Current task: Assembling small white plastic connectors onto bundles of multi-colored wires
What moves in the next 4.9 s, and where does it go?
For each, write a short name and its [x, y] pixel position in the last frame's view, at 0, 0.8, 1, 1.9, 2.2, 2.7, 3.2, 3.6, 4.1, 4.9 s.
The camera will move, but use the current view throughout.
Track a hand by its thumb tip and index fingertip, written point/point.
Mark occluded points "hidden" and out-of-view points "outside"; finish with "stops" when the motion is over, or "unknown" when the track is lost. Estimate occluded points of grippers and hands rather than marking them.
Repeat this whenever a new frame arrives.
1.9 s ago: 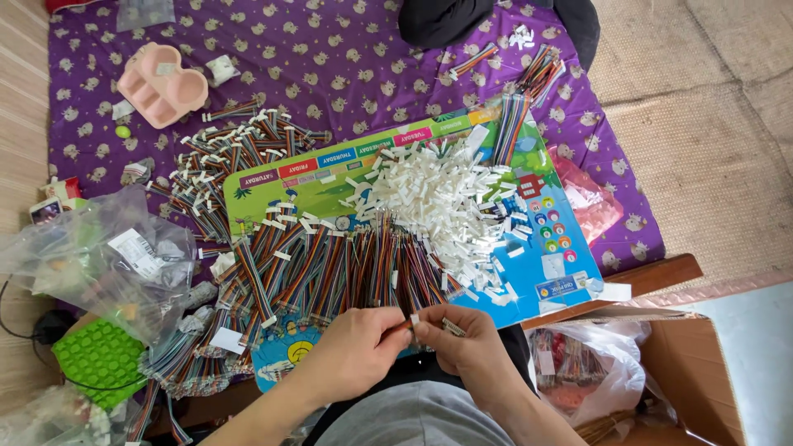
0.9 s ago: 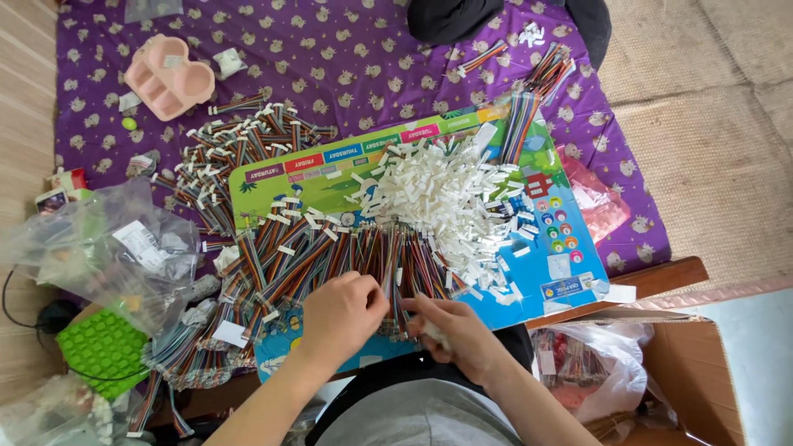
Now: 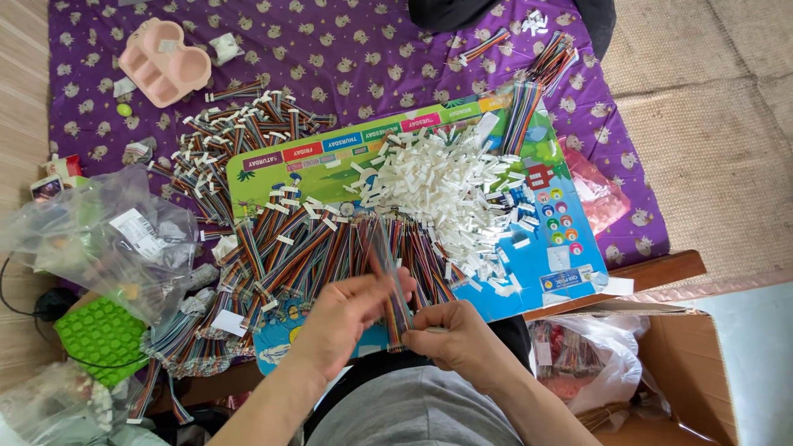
multi-colored wire bundle: [389, 287] [380, 291] [383, 286] [387, 335] [381, 335] [378, 338] [381, 338] [388, 334] stops
left hand: [392, 282]/[410, 282] [364, 239]/[384, 245] [368, 226]/[386, 221] [431, 300]/[434, 312] [425, 295]/[432, 303] [424, 297]/[419, 320] [428, 302]/[429, 316] [426, 297]/[422, 319] [427, 298]/[423, 320] [424, 300]/[431, 312]
right hand: [402, 337]/[417, 351] [404, 344]/[428, 358] [404, 347]/[441, 361] [432, 267]/[458, 308] [429, 267]/[450, 308] [429, 276]/[416, 279] [428, 268]/[445, 298] [429, 269]/[421, 288] [426, 271]/[420, 282] [423, 271]/[408, 280]

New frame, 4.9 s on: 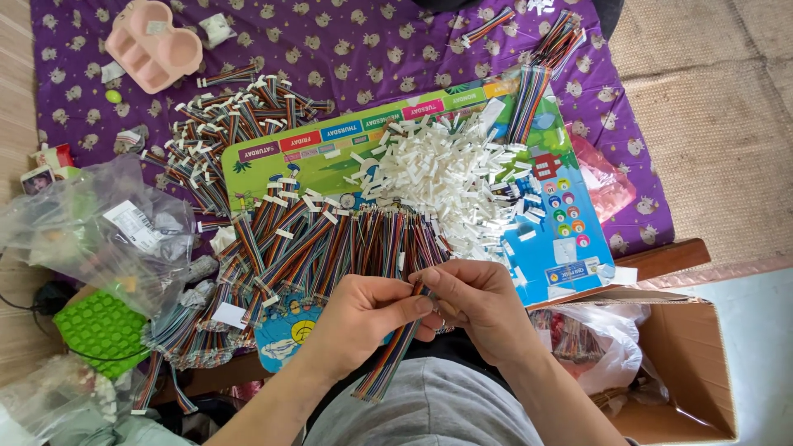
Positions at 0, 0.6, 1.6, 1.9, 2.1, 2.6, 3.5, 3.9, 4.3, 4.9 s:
multi-colored wire bundle: [396, 344] [396, 350] [379, 326] [374, 328] [374, 334] [372, 343] [356, 350] [355, 351] [356, 352] [367, 350]
small white plastic connector: hidden hidden [422, 278] [425, 288] [427, 295] [432, 312] [433, 329] [431, 337] [431, 341] hidden
handful of white plastic connectors: hidden hidden [455, 309] [456, 326] [455, 329] [453, 337] [472, 350] stops
left hand: [430, 303]/[437, 315] [433, 308]/[438, 320] [415, 289]/[424, 294] [413, 296]/[422, 300] [416, 302]/[427, 308] [419, 317]/[427, 326] [419, 343]/[412, 356] [414, 351]/[408, 358] [413, 349]/[411, 356] [422, 334]/[419, 341]
right hand: [429, 273]/[413, 281] [434, 274]/[417, 289] [439, 286]/[428, 268] [434, 297]/[422, 284] [433, 299]/[420, 285] [429, 316]/[421, 289] [441, 330]/[430, 318] [439, 337]/[432, 325] [437, 342]/[434, 333] [439, 317]/[436, 332]

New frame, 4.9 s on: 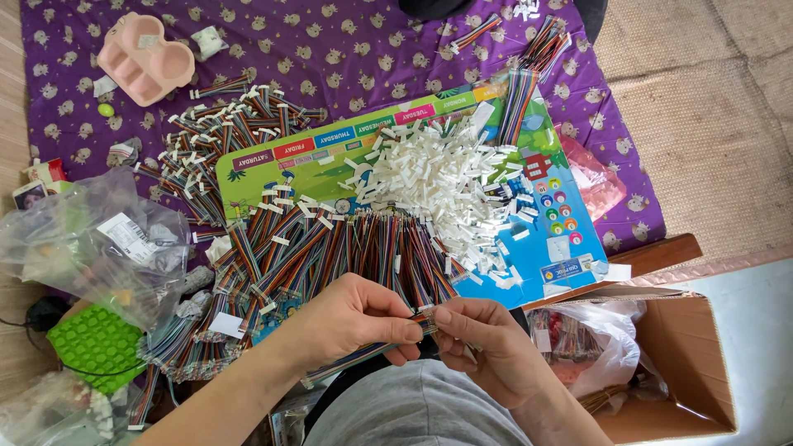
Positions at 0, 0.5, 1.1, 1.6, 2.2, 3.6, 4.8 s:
left hand: [423, 332]/[420, 339] [423, 332]/[426, 338] [423, 326]/[426, 332] [424, 316]/[432, 320] [430, 319]/[435, 325] [424, 335]/[430, 342] [425, 337]/[430, 344]
right hand: [438, 315]/[436, 331] [438, 315]/[448, 328] [437, 312]/[449, 348] [441, 304]/[447, 336] [444, 301]/[453, 329] [439, 320]/[423, 304] [427, 339]/[416, 332]

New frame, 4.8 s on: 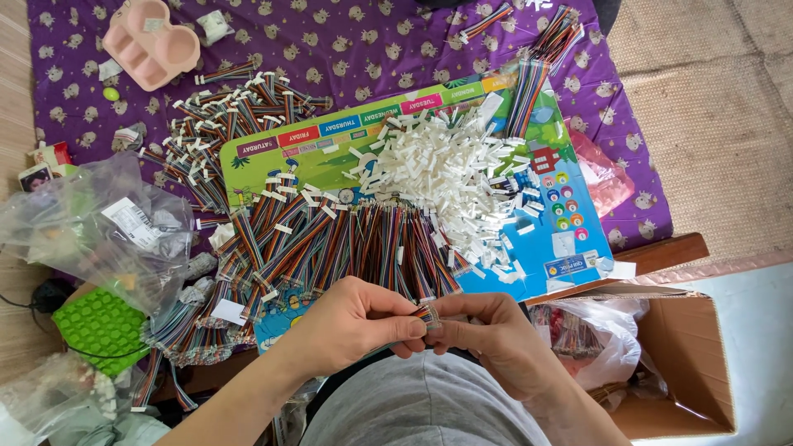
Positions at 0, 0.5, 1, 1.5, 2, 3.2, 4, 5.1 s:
multi-colored wire bundle: [372, 347] [363, 351] [362, 351] [359, 352] [356, 347] [355, 354] [348, 356] [355, 351]
small white plastic connector: [437, 318] [441, 324] [442, 327] [439, 329] [435, 326] [432, 338] [431, 338] [433, 325]
handful of white plastic connectors: hidden [481, 348] [481, 351] [478, 355] [484, 355] [482, 366] [476, 365] [471, 330]
left hand: [425, 329]/[430, 336] [426, 341]/[423, 351] [423, 344]/[420, 355] [422, 341]/[415, 354] [420, 339]/[411, 351] [416, 350]/[409, 358] [418, 356]/[406, 364] [422, 338]/[414, 352]
right hand: [428, 331]/[417, 323] [448, 326]/[435, 310] [448, 329]/[437, 312] [445, 332]/[436, 318] [439, 329]/[432, 318] [436, 340]/[431, 333] [435, 342]/[428, 330] [432, 326]/[437, 329]

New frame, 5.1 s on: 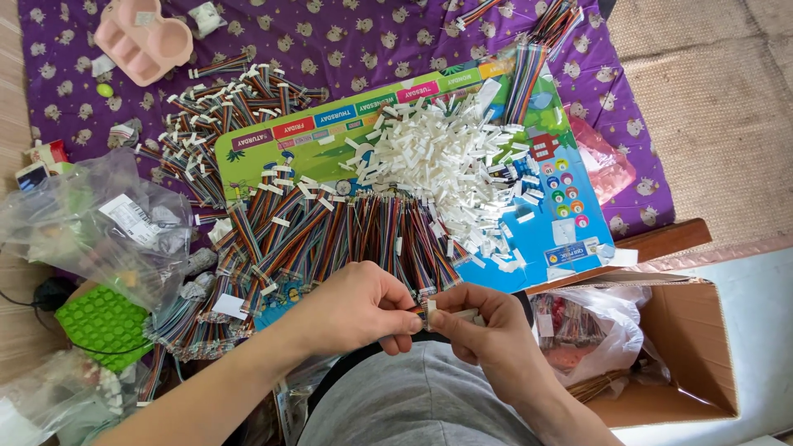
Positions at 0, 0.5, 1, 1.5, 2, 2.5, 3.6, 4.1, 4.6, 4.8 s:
multi-colored wire bundle: [353, 341] [351, 354] [365, 333] [360, 342] [370, 326] [375, 317] [383, 302] [298, 222] [300, 234] [300, 234]
small white plastic connector: [431, 313] [422, 327] [432, 318] [432, 321] [443, 310] [436, 307] [428, 296] [324, 198] stops
handful of white plastic connectors: [470, 317] [458, 324] [468, 311] [470, 315] [479, 305] [469, 304] [461, 299] hidden hidden hidden
left hand: [420, 326]/[412, 340] [409, 340]/[394, 367] [416, 296]/[401, 323] [412, 316]/[392, 324] [427, 308]/[424, 317] [428, 302]/[413, 321] [412, 305]/[397, 312] [335, 228]/[330, 208] [385, 280]/[379, 249] [386, 278]/[375, 268]
right hand: [430, 314]/[436, 317] [420, 332]/[420, 331] [433, 317]/[428, 313] [431, 325]/[432, 321] [445, 310]/[443, 304] [434, 308]/[439, 306] [430, 294]/[427, 291] unknown

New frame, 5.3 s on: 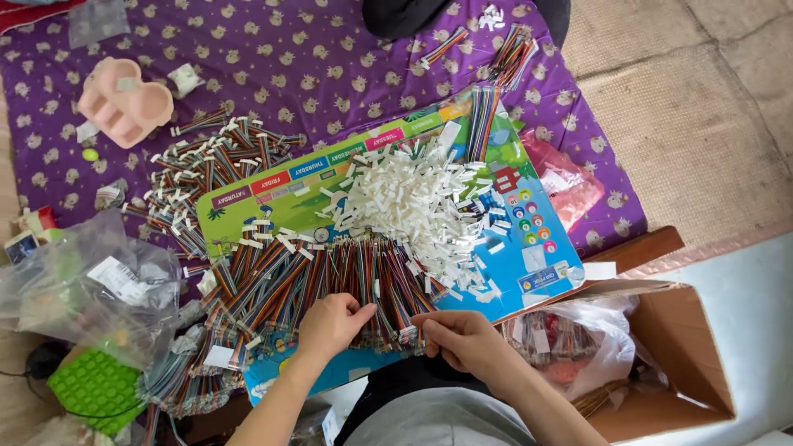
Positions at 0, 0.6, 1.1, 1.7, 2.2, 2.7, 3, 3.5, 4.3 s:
multi-colored wire bundle: [403, 304] [433, 264] [424, 228] [395, 272] [432, 342] [430, 354] [415, 347] [405, 365] [425, 360]
handful of white plastic connectors: hidden hidden hidden hidden hidden hidden [482, 318] [494, 358] hidden
small white plastic connector: hidden hidden hidden hidden hidden hidden [480, 300] [461, 327] [450, 327]
left hand: [373, 305]/[359, 320] [389, 286]/[404, 286] [443, 265]/[444, 268] [392, 243]/[407, 244] [463, 310]/[463, 330] [469, 317]/[469, 331] [450, 307]/[457, 326] [453, 345]/[461, 349] [465, 365]/[462, 381]
right hand: [426, 323]/[409, 325] [423, 303]/[421, 320] [447, 284]/[457, 304] [423, 332]/[413, 351] [456, 267]/[435, 287] [462, 286]/[454, 295] [487, 298]/[459, 268] [458, 331]/[440, 322] [458, 337]/[440, 320]

